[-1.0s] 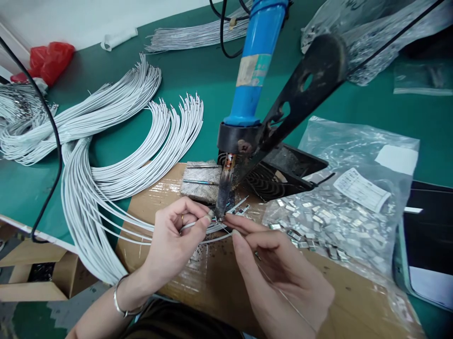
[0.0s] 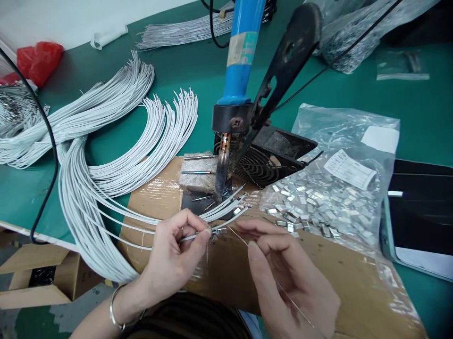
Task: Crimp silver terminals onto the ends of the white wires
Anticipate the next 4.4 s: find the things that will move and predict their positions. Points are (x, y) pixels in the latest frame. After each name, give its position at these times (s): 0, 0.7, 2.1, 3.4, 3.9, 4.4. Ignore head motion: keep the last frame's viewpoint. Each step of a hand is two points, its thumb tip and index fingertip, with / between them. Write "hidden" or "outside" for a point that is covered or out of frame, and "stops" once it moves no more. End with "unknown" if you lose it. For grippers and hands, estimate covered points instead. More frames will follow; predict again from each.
white wire: (131, 245) (134, 231) (139, 246) hidden hidden hidden
white wire: hidden hidden hidden (129, 274) (122, 283) (120, 286)
thin solder wire: (279, 287) (267, 258) (288, 284) (302, 280) (276, 285) (279, 292)
silver terminal: (221, 231) (217, 208) (244, 289) hidden hidden hidden
left hand: (212, 227)/(205, 241) (212, 205)/(206, 214) (224, 275)/(227, 283) (227, 285)/(222, 290) (199, 245)/(197, 252) (202, 257)/(209, 236)
right hand: (255, 241)/(253, 260) (235, 222)/(237, 235) (332, 235)/(305, 238) (241, 213)/(241, 218) (241, 222)/(236, 223) (238, 224)/(235, 222)

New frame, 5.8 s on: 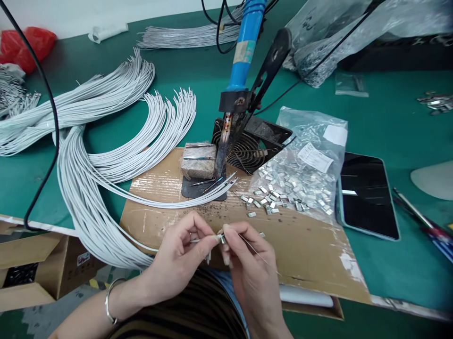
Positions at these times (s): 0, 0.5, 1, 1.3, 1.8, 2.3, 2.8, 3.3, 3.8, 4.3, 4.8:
white wire: (138, 244) (136, 246) (135, 243) (135, 243) (136, 245) (134, 246) (136, 243) (134, 231) (136, 225) (139, 228) (139, 227)
thin solder wire: (256, 254) (255, 255) (252, 257) (253, 257) (257, 258) (278, 270) (240, 261) (264, 235) (267, 232) (261, 236) (264, 236)
silver terminal: (222, 238) (212, 235) (211, 230) (212, 232) (214, 240) (216, 242) (206, 225) (207, 210) (210, 209) (213, 209) (219, 213)
left hand: (221, 235)/(208, 245) (215, 231)/(202, 242) (207, 228)/(198, 239) (208, 229)/(198, 239) (215, 237)/(199, 247) (217, 238)/(204, 249) (207, 211)/(200, 222) (211, 202)/(203, 213) (214, 202)/(207, 212) (212, 202)/(208, 212) (213, 211)/(211, 218)
right hand: (228, 223)/(225, 242) (212, 232)/(213, 238) (214, 233)/(210, 228) (213, 236)/(209, 233) (216, 238)/(210, 244) (217, 246)/(215, 256) (208, 224)/(201, 225) (225, 210)/(219, 208) (228, 205)/(226, 208) (224, 209)/(221, 209) (225, 208)/(223, 213)

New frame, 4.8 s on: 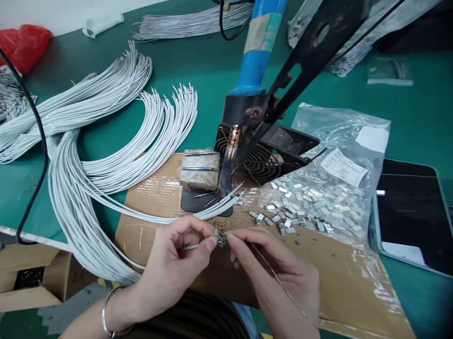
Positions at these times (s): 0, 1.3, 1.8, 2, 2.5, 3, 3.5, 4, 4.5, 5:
white wire: (127, 259) (130, 255) (129, 254) (129, 254) (131, 249) (134, 244) (134, 242) (134, 241) (134, 238) (132, 238)
thin solder wire: (279, 280) (295, 301) (286, 274) (268, 273) (267, 265) (266, 256) (265, 252) (264, 249) (269, 248) (270, 246)
silver terminal: (222, 240) (223, 227) (220, 220) (221, 217) (221, 212) (221, 207) (222, 205) (222, 204) (223, 200) (223, 199)
left hand: (215, 237)/(212, 245) (215, 224)/(210, 232) (214, 220)/(206, 227) (217, 219)/(208, 224) (213, 210)/(210, 218) (216, 208)/(210, 213) (216, 207)/(212, 212) (216, 206)/(211, 211) (216, 199)/(213, 204) (216, 199)/(213, 204)
right hand: (229, 235)/(226, 241) (248, 240)/(250, 270) (243, 232)/(248, 248) (240, 235)/(244, 249) (238, 227)/(241, 245) (237, 220)/(240, 237) (236, 217)/(240, 234) (235, 213)/(240, 231) (234, 211)/(240, 227) (235, 209)/(242, 226)

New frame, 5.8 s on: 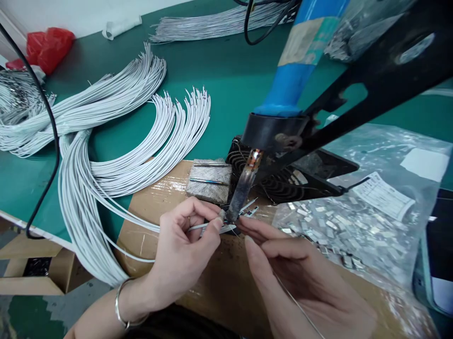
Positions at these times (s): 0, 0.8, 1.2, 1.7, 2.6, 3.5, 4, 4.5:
thin solder wire: (287, 292) (291, 297) (290, 295) (292, 298) (295, 300) (297, 304) (297, 306) (301, 307)

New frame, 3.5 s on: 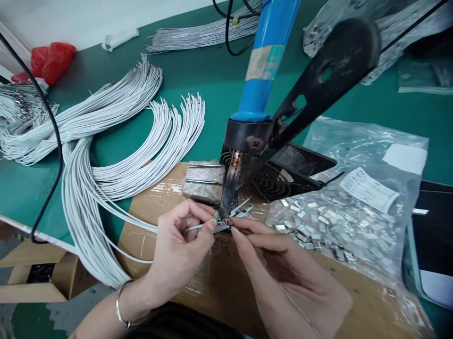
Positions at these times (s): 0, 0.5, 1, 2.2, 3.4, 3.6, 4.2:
thin solder wire: (283, 291) (283, 293) (287, 294) (285, 295) (284, 297) (284, 295) (297, 297)
left hand: (221, 221)/(216, 228) (219, 220)/(215, 226) (221, 222)/(216, 228) (220, 221)/(216, 226) (219, 221)/(215, 227) (218, 222)/(216, 228) (217, 230)/(216, 239)
right hand: (236, 234)/(240, 248) (235, 233)/(238, 249) (235, 232)/(239, 245) (234, 231)/(236, 241) (235, 231)/(237, 244) (235, 231)/(236, 243) (252, 228)/(257, 238)

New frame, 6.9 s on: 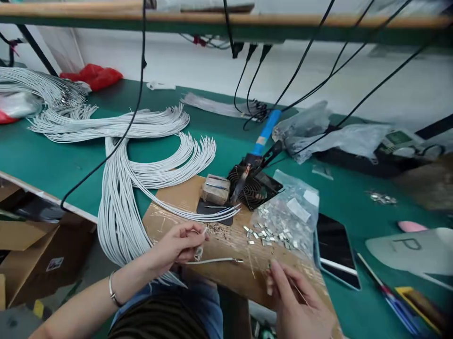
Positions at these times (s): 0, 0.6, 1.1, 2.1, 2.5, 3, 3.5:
white wire: (144, 229) (161, 221) (164, 221) (165, 228) (170, 222) (174, 217) (170, 217)
thin solder wire: (297, 292) (248, 250) (258, 257) (271, 272) (253, 277) (251, 265) (269, 254)
silver terminal: hidden (219, 232) (222, 238) (229, 249) (227, 242) (228, 240) (227, 230)
left hand: (211, 233)/(206, 240) (221, 228)/(213, 241) (224, 235)/(216, 251) (225, 244)/(224, 258) (228, 235)/(222, 245) (233, 228)/(225, 238) (229, 230)/(220, 233)
right hand: (269, 259)/(271, 263) (222, 234)/(218, 230) (225, 239)/(219, 233) (233, 248)/(227, 250) (229, 243)/(223, 243) (229, 239)/(223, 243) (240, 231)/(237, 232)

